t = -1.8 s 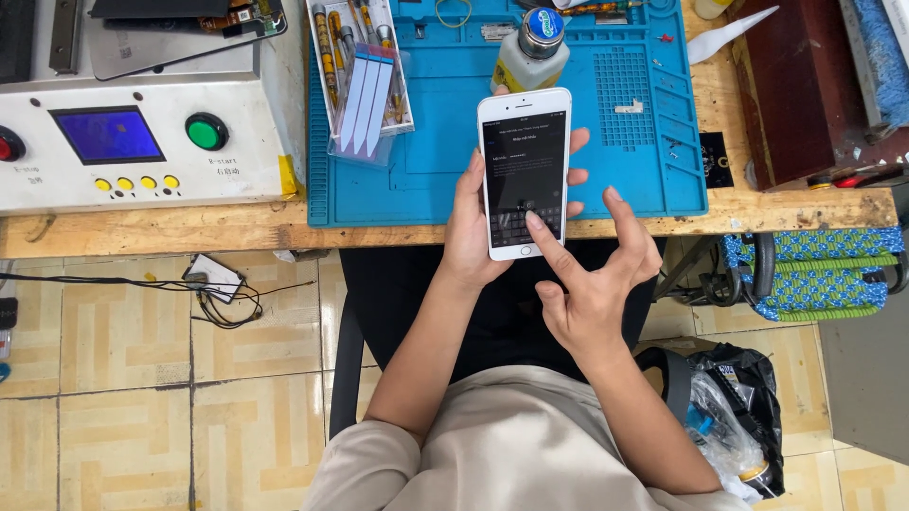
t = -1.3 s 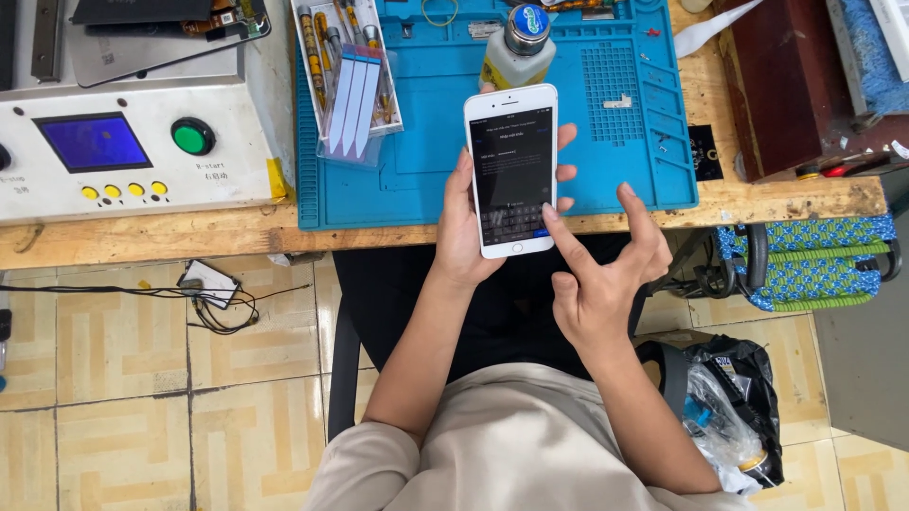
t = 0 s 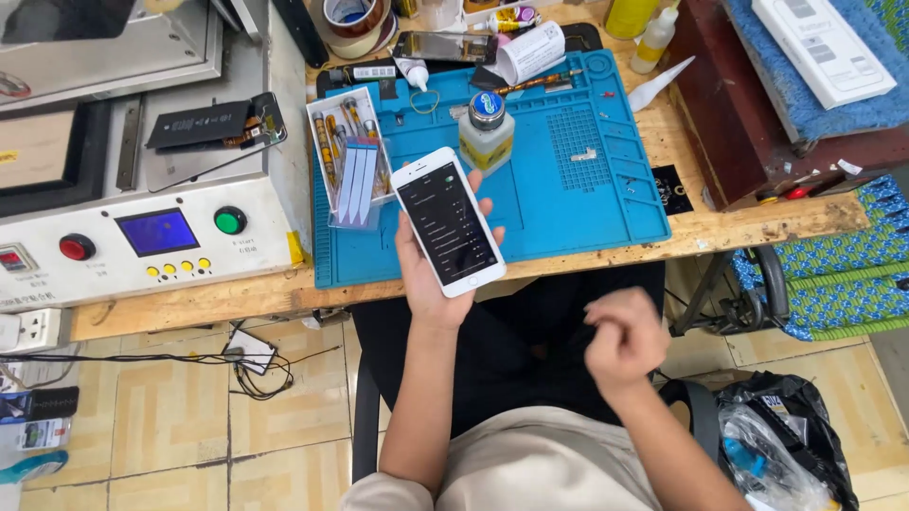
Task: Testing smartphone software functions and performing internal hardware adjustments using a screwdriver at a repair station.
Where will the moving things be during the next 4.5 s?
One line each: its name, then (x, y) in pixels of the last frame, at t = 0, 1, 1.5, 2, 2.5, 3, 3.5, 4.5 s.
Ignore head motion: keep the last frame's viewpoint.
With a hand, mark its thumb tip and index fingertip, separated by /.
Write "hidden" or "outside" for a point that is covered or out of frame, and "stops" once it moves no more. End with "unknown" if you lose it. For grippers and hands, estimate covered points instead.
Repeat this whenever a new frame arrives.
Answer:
white smartphone: (447, 221) (417, 219) (423, 218) (426, 214) (462, 215) stops
plastic bottle with blue cap: (486, 135) outside outside (546, 8) stops
left hand: (407, 211)/(441, 172) (375, 208)/(404, 170) (384, 207)/(413, 168) (380, 196)/(424, 158) (421, 195)/(444, 152) stops
right hand: (600, 298)/(574, 306) outside outside unknown

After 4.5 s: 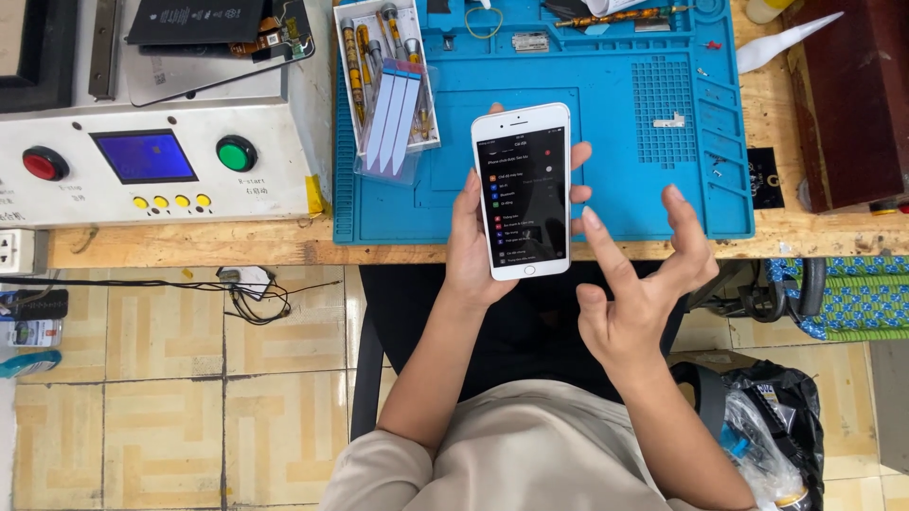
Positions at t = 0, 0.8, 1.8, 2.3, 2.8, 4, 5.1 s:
white smartphone: (524, 192) (520, 192) (530, 193) (592, 275) (647, 349) (501, 180) (505, 195)
left hand: (476, 170)/(504, 107) (475, 170)/(503, 107) (478, 161)/(554, 125) unknown
right hand: (586, 292)/(588, 216) (541, 276)/(540, 209) (642, 325)/(667, 207) unknown

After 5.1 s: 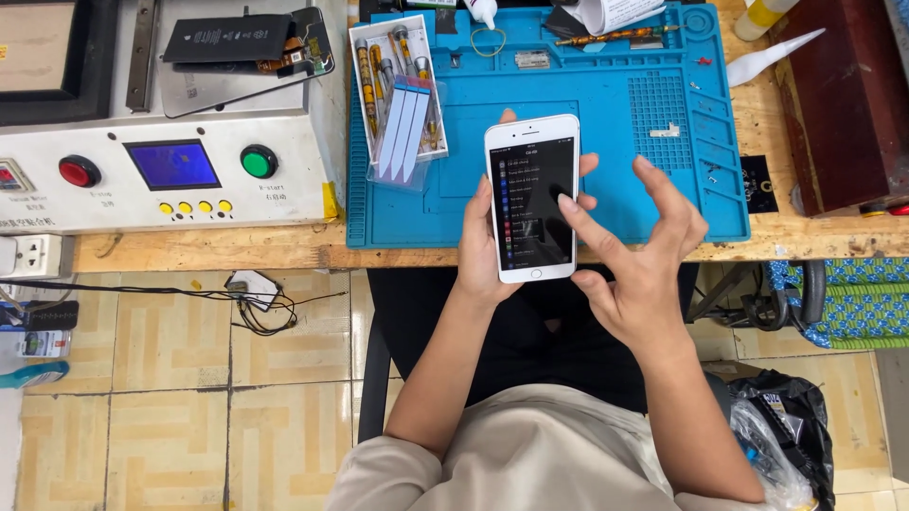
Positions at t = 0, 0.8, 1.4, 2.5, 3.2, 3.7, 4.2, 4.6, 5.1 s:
white smartphone: (534, 199) (532, 198) (529, 197) (474, 194) (479, 198) (476, 197) (475, 197) (478, 198) (485, 199)
curled paper receipt: (618, 13) (618, 13) (618, 13) (616, 154) (611, 223) (597, 218) (593, 217) (592, 216) (620, 153)
left hand: (483, 165)/(550, 131) (488, 177)/(514, 119) (478, 165)/(553, 135) (425, 173)/(460, 126) (436, 178)/(484, 132) (436, 182)/(489, 136) (437, 180)/(455, 126) (440, 179)/(457, 125) (443, 180)/(450, 122)
right hand: (570, 283)/(558, 204) (556, 265)/(547, 193) (629, 259)/(634, 199) (670, 182)/(699, 100) (696, 281)/(742, 182) (681, 271)/(729, 180) (674, 269)/(725, 176) (674, 269)/(725, 176) (690, 189)/(740, 107)

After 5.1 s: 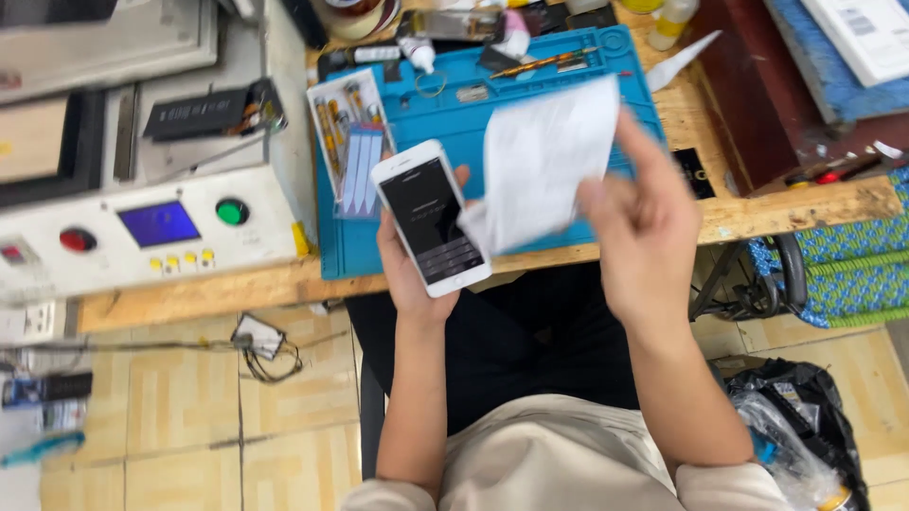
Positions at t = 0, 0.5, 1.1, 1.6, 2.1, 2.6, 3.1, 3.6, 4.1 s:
white smartphone: (432, 219) (423, 223) (414, 232) (414, 228) (408, 231) (409, 231) (412, 231) (425, 231) (426, 229)
curled paper receipt: (547, 163) (510, 157) stops
left hand: (389, 205)/(393, 156) (378, 213)/(395, 162) (364, 210)/(417, 182) (369, 211)/(418, 180) (359, 213)/(408, 183) (357, 212)/(414, 182) (362, 214)/(416, 180) (375, 216)/(430, 177) (376, 215)/(434, 178)
right hand: (582, 183)/(613, 110) (472, 344)/(455, 286) (444, 308)/(434, 260) (458, 332)/(448, 282) (472, 322)/(460, 268) (455, 319)/(445, 263) (470, 334)/(458, 276) (510, 345)/(493, 290) (489, 332)/(474, 282)

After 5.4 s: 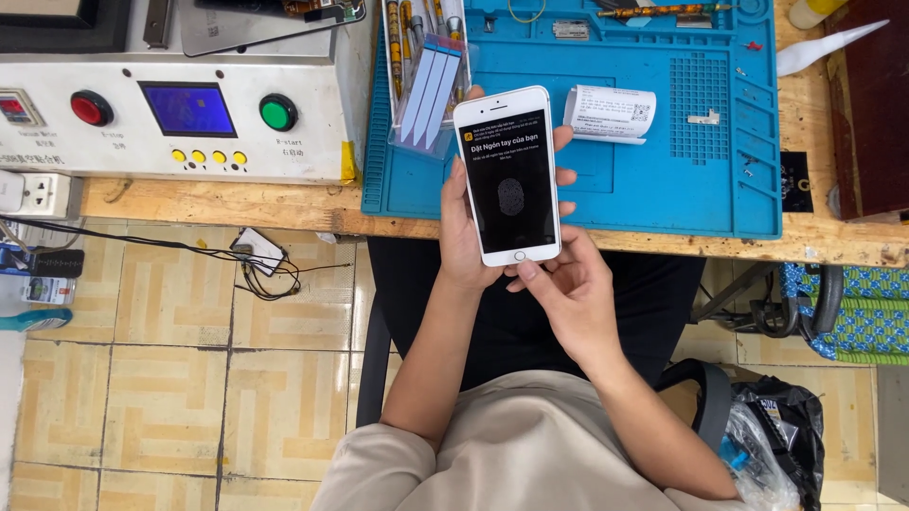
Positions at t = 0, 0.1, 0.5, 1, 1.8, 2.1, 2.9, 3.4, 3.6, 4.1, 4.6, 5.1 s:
left hand: (457, 148)/(531, 117) (460, 149)/(531, 121) (462, 150)/(533, 124) (456, 150)/(532, 119) (465, 158)/(489, 108) (453, 143)/(532, 123) (465, 160)/(487, 103) (460, 159)/(489, 98) (460, 159)/(483, 102) (463, 158)/(489, 96) (455, 149)/(536, 120) (457, 148)/(531, 117)
right hand: (522, 264)/(532, 233) (517, 263)/(530, 236) (520, 255)/(531, 235) (566, 251)/(591, 222) (544, 203)/(546, 104) (591, 221)/(614, 165) (551, 214)/(562, 135) (528, 238)/(543, 150) (489, 235)/(499, 154) (554, 286)/(552, 203) (532, 320)/(523, 269) (528, 306)/(523, 261)

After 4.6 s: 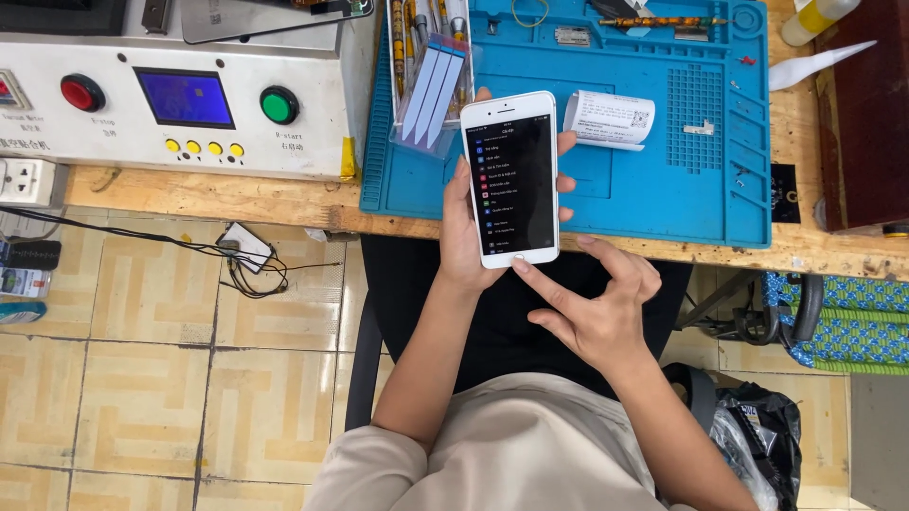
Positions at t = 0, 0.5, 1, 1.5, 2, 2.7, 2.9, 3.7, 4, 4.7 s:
left hand: (457, 148)/(538, 123) (459, 147)/(533, 120) (473, 164)/(492, 107) (467, 159)/(491, 96) (468, 155)/(497, 97) (469, 157)/(495, 96) (471, 156)/(497, 95) (469, 154)/(496, 96) (472, 159)/(496, 107) (465, 153)/(491, 96)
right hand: (527, 321)/(520, 270) (524, 307)/(520, 262) (549, 223)/(558, 123) (579, 299)/(567, 204) (535, 324)/(523, 252) (578, 296)/(564, 211) (568, 290)/(557, 210) (547, 268)/(541, 186) (523, 278)/(512, 208) (507, 303)/(493, 234)

